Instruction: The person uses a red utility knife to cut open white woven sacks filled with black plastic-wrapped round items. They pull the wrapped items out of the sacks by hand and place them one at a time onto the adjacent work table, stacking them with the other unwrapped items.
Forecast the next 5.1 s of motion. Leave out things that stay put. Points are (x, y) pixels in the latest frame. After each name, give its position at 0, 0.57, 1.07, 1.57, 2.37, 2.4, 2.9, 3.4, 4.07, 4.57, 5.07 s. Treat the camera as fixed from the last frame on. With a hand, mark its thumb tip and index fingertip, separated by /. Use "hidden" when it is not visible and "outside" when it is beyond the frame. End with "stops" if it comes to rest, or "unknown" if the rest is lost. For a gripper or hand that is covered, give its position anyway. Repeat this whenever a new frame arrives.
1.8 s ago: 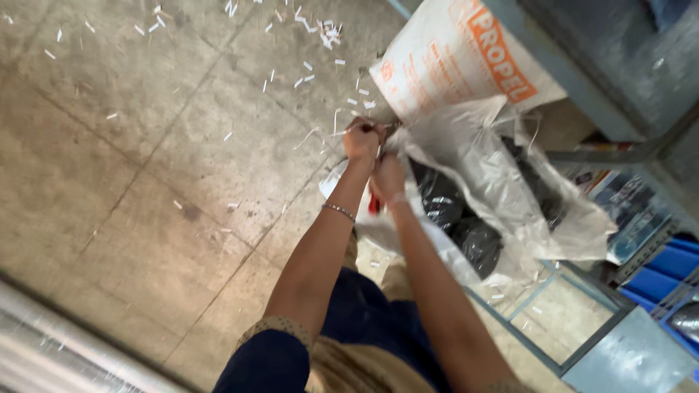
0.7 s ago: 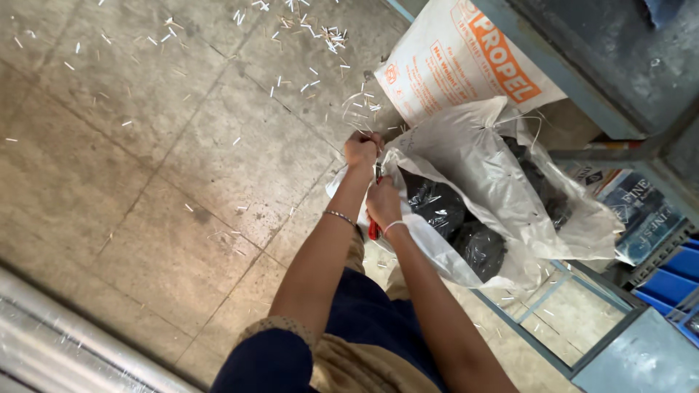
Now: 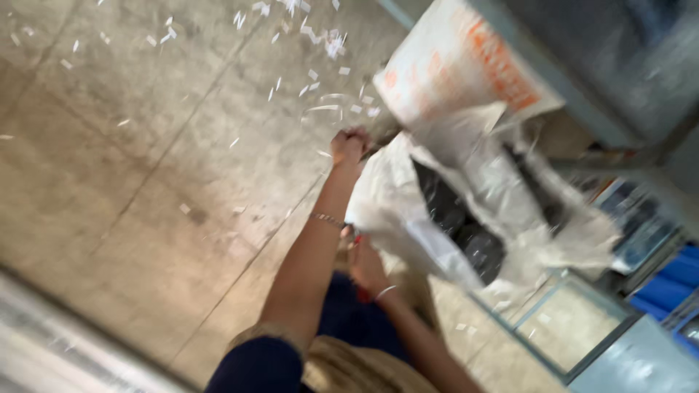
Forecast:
red utility knife: (359, 262) (400, 189) (383, 193) (334, 236) (427, 148) (425, 145) (437, 132) (440, 146) (439, 154) (418, 164) (461, 201)
white woven sack: (431, 218) (424, 223) (422, 225) (414, 213) (412, 213) (413, 213) (414, 207) (422, 215) (421, 219) (430, 226) (434, 218)
right hand: (350, 240)/(356, 238) (393, 178)/(401, 181) (372, 159)/(381, 161) (327, 216)/(335, 214) (418, 158)/(431, 144) (420, 153)/(431, 143) (433, 132)/(438, 129) (434, 146)/(442, 145) (431, 151)/(439, 151) (412, 163)/(421, 158) (444, 201)/(453, 198)

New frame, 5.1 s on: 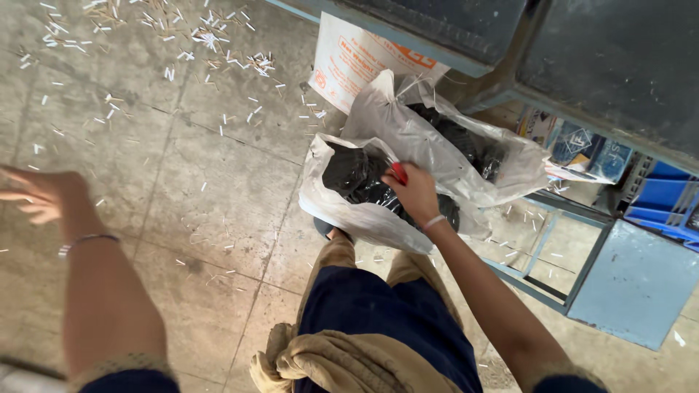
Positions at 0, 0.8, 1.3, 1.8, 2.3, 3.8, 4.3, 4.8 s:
red utility knife: (399, 172) (425, 172) (411, 148) (396, 137) (391, 136) (463, 201) (426, 124) (452, 181)
white woven sack: (377, 196) (400, 200) stops
white woven sack: (448, 142) (460, 150) (459, 154) (461, 147) (461, 143) (460, 143) (460, 143) (446, 141)
right hand: (382, 178)/(392, 172) (419, 149)/(417, 154) (404, 126)/(403, 133) (389, 119)/(390, 131) (384, 119)/(385, 128) (456, 199)/(455, 205) (418, 127)/(423, 131) (444, 178)/(445, 182)

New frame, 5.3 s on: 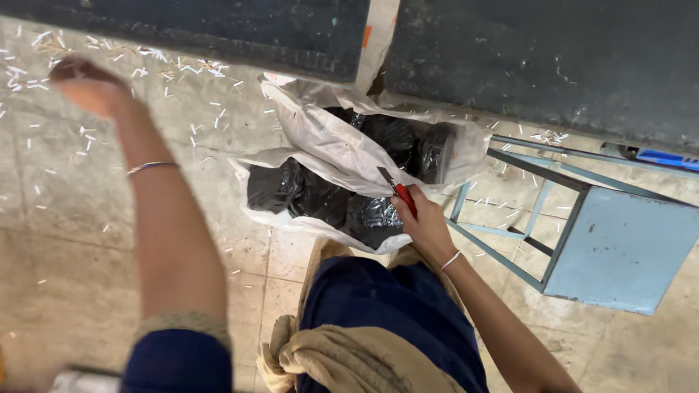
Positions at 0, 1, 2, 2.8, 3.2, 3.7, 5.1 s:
red utility knife: (403, 196) (471, 133) (535, 201) outside outside outside outside
white woven sack: (371, 140) (372, 142) (371, 147) (385, 144) stops
black plastic-wrapped round item: hidden hidden hidden hidden (443, 163) (436, 148) outside
left hand: (104, 59)/(66, 56) (316, 125)/(308, 115) (392, 206)/(404, 191) (514, 344)/(522, 347) (417, 191)/(408, 184) (424, 139)/(412, 123) (371, 140)/(373, 145)
right hand: (395, 198)/(402, 195) (480, 137)/(471, 119) (538, 195)/(519, 187) outside outside (610, 112)/(602, 105) outside

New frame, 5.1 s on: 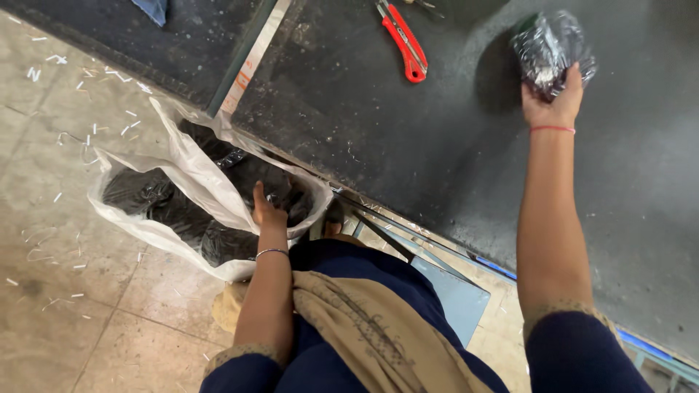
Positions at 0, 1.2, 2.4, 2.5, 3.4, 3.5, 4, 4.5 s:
black plastic-wrapped round item: (554, 52) (589, 55) stops
black plastic-wrapped round item: (268, 186) (483, 46) hidden hidden (504, 54) stops
black plastic-wrapped round item: hidden hidden (239, 179) (269, 209) (527, 153) (551, 134) (632, 20) (625, 23)
black plastic-wrapped round item: hidden hidden hidden hidden (203, 148) (202, 148) (199, 155) (232, 222)
left hand: (257, 179)/(263, 185) (313, 207)/(310, 194) (238, 183)/(220, 194) (255, 226)/(247, 216) (223, 158)/(213, 138) (220, 158)/(211, 139) (210, 149)/(208, 159) (204, 177)/(173, 175)
right hand: (584, 53)/(562, 45) (518, 65)/(506, 57) (359, 203)/(358, 192) (336, 213)/(340, 187) (567, 178)/(555, 166) (589, 163)/(580, 147) (661, 40)/(647, 34) (661, 22)/(629, 28)

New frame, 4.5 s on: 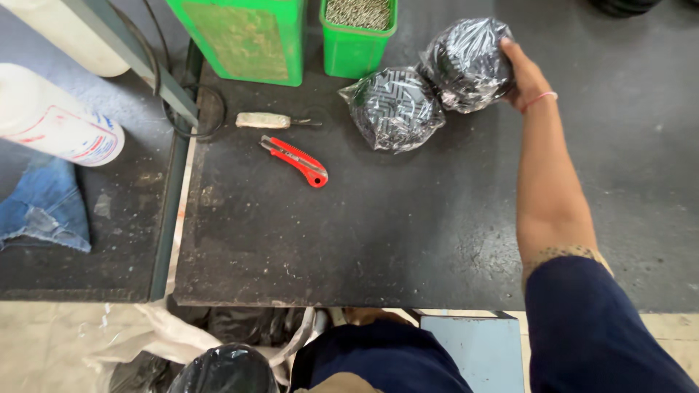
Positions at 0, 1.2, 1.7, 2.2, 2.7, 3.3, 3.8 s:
black plastic-wrapped round item: (470, 59) hidden hidden hidden hidden (462, 95) (462, 95)
black plastic-wrapped round item: (224, 371) (370, 135) hidden hidden hidden (380, 117) (380, 117)
black plastic-wrapped round item: hidden (128, 379) (128, 379) (154, 355) (250, 392) (393, 248) (477, 139)
black plastic-wrapped round item: hidden hidden hidden hidden hidden (186, 358) outside
left hand: (186, 338)/(160, 348) (379, 114)/(351, 114) (178, 350)/(172, 354) (126, 361)/(138, 369) outside/(227, 381) (186, 365)/(157, 373) outside

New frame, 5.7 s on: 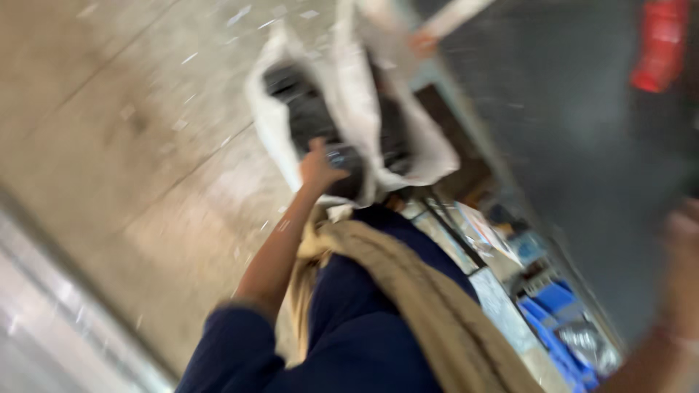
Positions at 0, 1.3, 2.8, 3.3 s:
black plastic-wrapped round item: hidden (312, 118) (466, 226) outside
left hand: (348, 173)/(320, 139) (333, 139)/(315, 127) (333, 136)/(317, 129) (305, 122)/(291, 123)

